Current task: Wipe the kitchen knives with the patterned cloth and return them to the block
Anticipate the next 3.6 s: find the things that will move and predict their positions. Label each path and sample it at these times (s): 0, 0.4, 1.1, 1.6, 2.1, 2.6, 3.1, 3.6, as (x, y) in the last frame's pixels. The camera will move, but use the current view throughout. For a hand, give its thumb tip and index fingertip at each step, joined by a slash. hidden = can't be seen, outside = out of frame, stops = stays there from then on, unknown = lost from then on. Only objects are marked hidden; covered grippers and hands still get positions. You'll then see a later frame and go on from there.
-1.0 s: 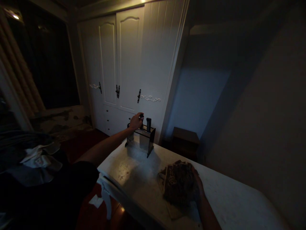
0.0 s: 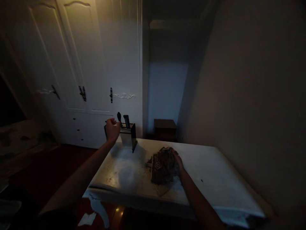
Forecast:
patterned cloth: (165, 166) (166, 168) (169, 164) (187, 165) (206, 166) (226, 168) stops
left hand: (119, 122)/(115, 120) (154, 163)/(152, 159) (169, 179)/(168, 167) (161, 178)/(162, 167) (160, 175)/(162, 172) (160, 173)/(161, 173) (157, 173)/(159, 172) (155, 174)/(158, 173)

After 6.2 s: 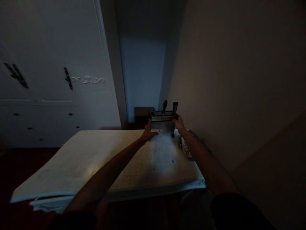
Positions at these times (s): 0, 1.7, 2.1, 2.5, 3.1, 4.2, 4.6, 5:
knife with curved black handle: (164, 111) (181, 111) stops
cleaver with black handle: (173, 117) (190, 117) stops
black and steel knife block: (163, 123) (178, 124) stops
left hand: (157, 134)/(150, 119) (156, 145)/(156, 139) (134, 145)/(135, 144) (129, 143)/(129, 142) (130, 145)/(130, 146) (125, 138)/(122, 149) (122, 137)/(121, 149) (123, 137)/(119, 149)

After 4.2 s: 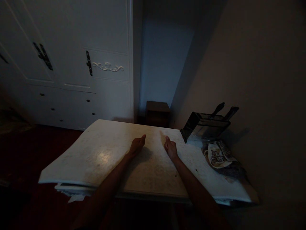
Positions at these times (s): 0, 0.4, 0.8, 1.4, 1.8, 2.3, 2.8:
right hand: (166, 136)/(167, 149) (168, 136)/(168, 148) (166, 136)/(164, 149) (165, 137)/(167, 148) (165, 136)/(167, 148) (164, 138)/(166, 149) (160, 141)/(164, 151)

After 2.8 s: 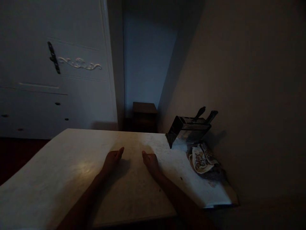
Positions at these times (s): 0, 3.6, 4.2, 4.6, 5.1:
knife with curved black handle: (196, 118) (131, 114) (85, 114) (62, 114) (60, 114)
cleaver with black handle: (204, 126) (144, 124) (104, 124) (83, 123) (81, 124)
black and steel knife block: (188, 132) (129, 131) (85, 133) (64, 135) (62, 136)
left hand: (124, 148)/(116, 160) (117, 132)/(117, 121) (67, 131)/(67, 121) (47, 132)/(39, 122) (43, 133)/(38, 123)
right hand: (143, 151)/(148, 162) (146, 130)/(145, 126) (108, 131)/(105, 126) (88, 134)/(84, 128) (85, 137)/(81, 124)

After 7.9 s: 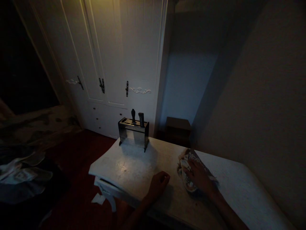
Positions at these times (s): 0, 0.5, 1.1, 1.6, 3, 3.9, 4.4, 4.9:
left hand: (169, 176)/(169, 179) (168, 180)/(169, 182) (168, 180)/(169, 182) (169, 183)/(169, 185) (167, 182)/(168, 185) (147, 151)/(137, 144) (148, 137)/(128, 128) (146, 137)/(132, 126)
right hand: (186, 168)/(187, 161) (187, 176)/(188, 166) stops

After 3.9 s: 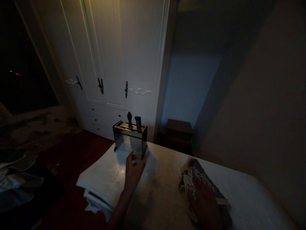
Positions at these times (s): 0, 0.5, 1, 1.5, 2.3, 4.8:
cleaver with black handle: (139, 134) (139, 134) (139, 134) (139, 134) (138, 133) (204, 174)
patterned cloth: (202, 190) (202, 190) (202, 188) (202, 190) (201, 190) (208, 195)
left hand: (144, 160)/(133, 152) (145, 144)/(124, 133) (144, 144)/(129, 131) (139, 133)/(129, 124) (142, 122)/(138, 123) (191, 193)/(193, 183)
right hand: (190, 192)/(192, 180) (190, 191)/(192, 180) (190, 190)/(192, 179) (191, 189)/(192, 178) (191, 190)/(191, 178) (216, 183)/(213, 183)

